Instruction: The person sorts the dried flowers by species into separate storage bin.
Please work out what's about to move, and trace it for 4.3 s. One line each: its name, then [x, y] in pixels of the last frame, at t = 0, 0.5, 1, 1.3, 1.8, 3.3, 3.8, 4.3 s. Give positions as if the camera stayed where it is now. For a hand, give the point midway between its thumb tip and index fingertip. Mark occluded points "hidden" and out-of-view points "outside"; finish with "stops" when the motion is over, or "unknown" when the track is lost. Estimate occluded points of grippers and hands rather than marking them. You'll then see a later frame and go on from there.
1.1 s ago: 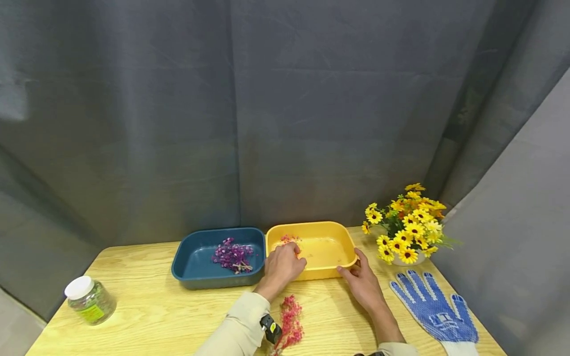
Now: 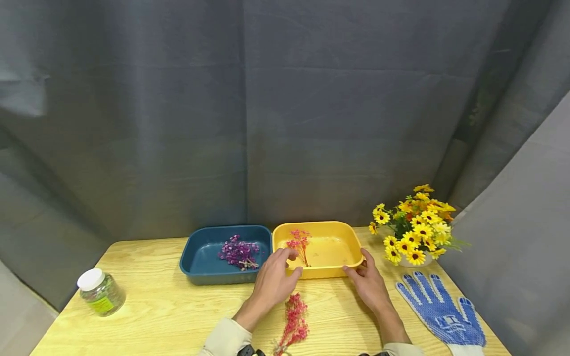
large pink dried flower sprig: [294, 319] [294, 319] [294, 319] [294, 319] [296, 318] [285, 304] [283, 292] [289, 294]
left hand: [308, 259] [305, 274] [300, 290] [297, 300] [297, 318] [284, 317] [284, 310] [287, 310]

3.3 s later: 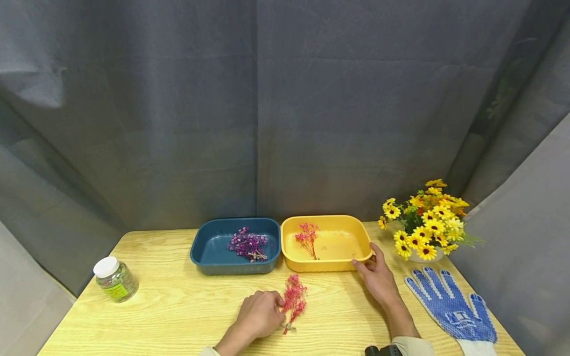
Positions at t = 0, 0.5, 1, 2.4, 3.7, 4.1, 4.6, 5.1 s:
large pink dried flower sprig: [293, 296] [291, 284] [297, 286] [295, 289] [289, 293] [296, 293] [294, 272] [301, 254]
left hand: [292, 308] [292, 301] [295, 302] [296, 304] [293, 304] [298, 301] [298, 287] [302, 273]

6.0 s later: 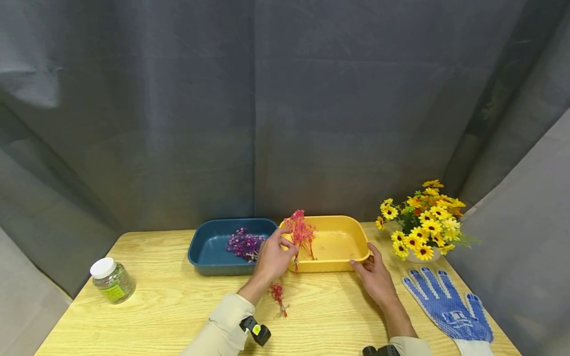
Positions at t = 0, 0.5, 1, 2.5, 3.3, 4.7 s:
large pink dried flower sprig: [297, 232] [298, 219] [297, 233] stops
small pink dried flower sprig: [278, 296] [278, 296] [278, 296] [278, 296] [281, 297] [291, 283]
left hand: [303, 236] [304, 225] [305, 233] [289, 284] [293, 295] [294, 279]

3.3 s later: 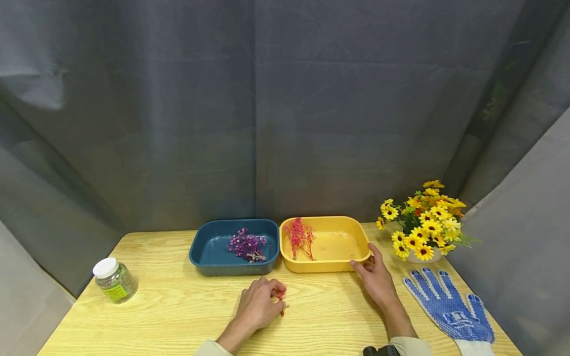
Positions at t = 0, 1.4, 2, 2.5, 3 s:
small pink dried flower sprig: [281, 296] [290, 281] [296, 263] [294, 245] [297, 237]
left hand: [293, 295] [294, 279] [300, 265] [301, 246] [301, 236]

